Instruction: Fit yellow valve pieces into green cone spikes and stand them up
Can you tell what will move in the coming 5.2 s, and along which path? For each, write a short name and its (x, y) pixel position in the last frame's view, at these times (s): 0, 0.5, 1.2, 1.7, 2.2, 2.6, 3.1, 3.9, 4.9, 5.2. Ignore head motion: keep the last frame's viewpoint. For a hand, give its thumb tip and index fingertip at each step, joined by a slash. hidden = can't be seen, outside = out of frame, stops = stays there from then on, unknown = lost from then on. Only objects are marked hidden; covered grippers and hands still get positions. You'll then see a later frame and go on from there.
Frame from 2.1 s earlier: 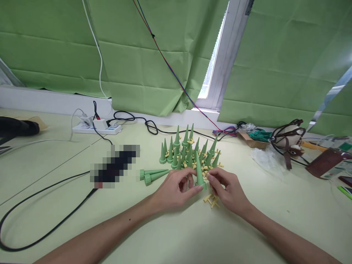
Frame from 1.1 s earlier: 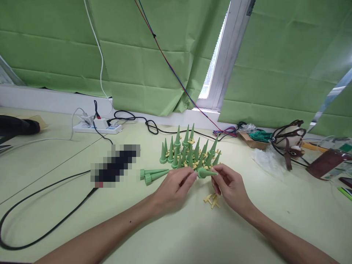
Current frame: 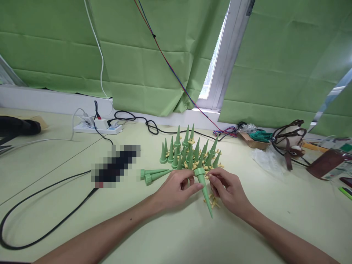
green cone spike: (203, 187) (202, 184) (201, 185) (202, 180) (201, 182) (200, 178) (200, 176) (203, 175) (202, 186) (201, 180)
left hand: (203, 184)/(189, 189) (203, 187)/(193, 185) (193, 183)/(204, 179) (197, 176)/(193, 179) (200, 176)/(191, 195) (203, 184)/(194, 191) (202, 188)/(195, 187) (198, 176)/(194, 188) (205, 187)/(191, 186) (202, 187)/(197, 180)

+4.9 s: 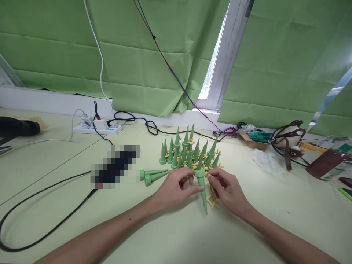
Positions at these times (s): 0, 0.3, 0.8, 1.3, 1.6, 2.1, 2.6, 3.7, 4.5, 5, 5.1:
green cone spike: (202, 186) (200, 180) (201, 184) (201, 181) (203, 181) (201, 184) (199, 179) (204, 179) (203, 189) (200, 181) (200, 182)
left hand: (204, 188)/(190, 187) (201, 187)/(196, 181) (193, 184)/(200, 183) (195, 183)/(194, 186) (197, 173)/(189, 193) (200, 177)/(190, 191) (201, 186)/(196, 185) (198, 175)/(194, 192) (203, 185)/(193, 185) (199, 186)/(199, 180) (197, 185)/(201, 181)

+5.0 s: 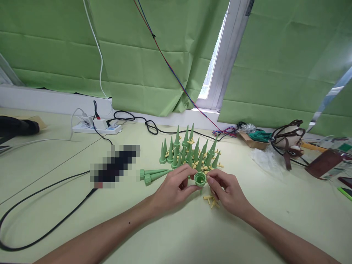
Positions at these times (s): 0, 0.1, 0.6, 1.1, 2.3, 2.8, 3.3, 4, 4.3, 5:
green cone spike: (200, 180) (200, 181) (200, 186) (201, 180) (200, 180) (203, 182) (204, 187) (201, 185) (201, 182) (203, 181)
left hand: (199, 186)/(199, 180) (197, 185)/(200, 181) (196, 186)/(200, 182) (197, 178)/(193, 187) (200, 186)/(201, 184) (198, 185)/(201, 180) (200, 177)/(190, 192) (201, 184)/(197, 187) (196, 184)/(204, 179) (195, 185)/(198, 178)

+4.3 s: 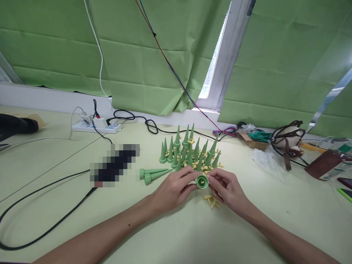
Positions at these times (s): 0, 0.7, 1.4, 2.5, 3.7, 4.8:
yellow valve piece: (207, 175) (207, 174) (205, 179) (204, 182) (202, 186) (200, 189)
left hand: (197, 184)/(205, 178) (195, 184)/(198, 178) (201, 177)/(194, 194) (199, 185)/(198, 189) (200, 175)/(192, 194) (200, 175)/(192, 193)
right hand: (207, 176)/(208, 186) (207, 174)/(209, 184) (207, 178)/(206, 185) (203, 178)/(205, 187) (201, 187)/(205, 191) (195, 193)/(204, 197)

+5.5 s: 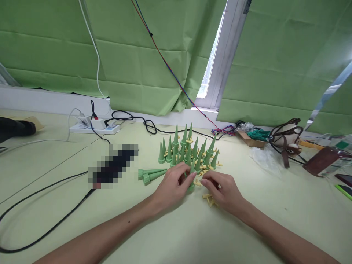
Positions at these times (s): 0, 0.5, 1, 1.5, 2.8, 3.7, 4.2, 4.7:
green cone spike: (191, 180) (188, 175) (185, 175) hidden hidden hidden hidden hidden
yellow valve piece: (198, 184) (194, 181) (192, 181) hidden hidden (200, 178) stops
left hand: (195, 173)/(187, 182) (192, 174)/(188, 180) (190, 170)/(184, 174) (193, 175)/(189, 183) (199, 189)/(196, 193) (196, 183)/(198, 189) (196, 179)/(196, 188) (195, 179)/(197, 185)
right hand: (202, 179)/(204, 187) (204, 176)/(204, 182) (209, 183)/(221, 190) (211, 186)/(219, 193) (205, 183)/(207, 189) (205, 179)/(202, 182) stops

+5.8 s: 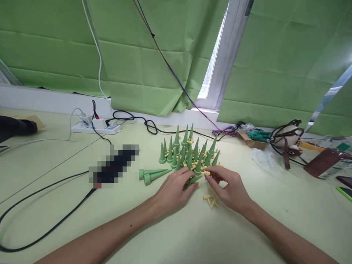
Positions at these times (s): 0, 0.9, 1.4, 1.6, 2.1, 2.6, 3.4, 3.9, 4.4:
green cone spike: (193, 180) (190, 172) (190, 171) (191, 174) (192, 178) (192, 180) stops
small yellow valve plug: (207, 173) (208, 172) (207, 173) (206, 174) (207, 176) (208, 177) (207, 180) stops
left hand: (197, 182)/(194, 186) (197, 175)/(193, 180) (196, 173)/(194, 176) (196, 176)/(197, 175) (190, 177)/(199, 177) (190, 179)/(199, 178) (190, 181)/(199, 181) stops
right hand: (208, 175)/(204, 172) (209, 173)/(206, 172) (209, 175)/(205, 173) (208, 176)/(205, 174) (208, 178)/(205, 176) (210, 179)/(205, 179) (208, 182)/(203, 181) stops

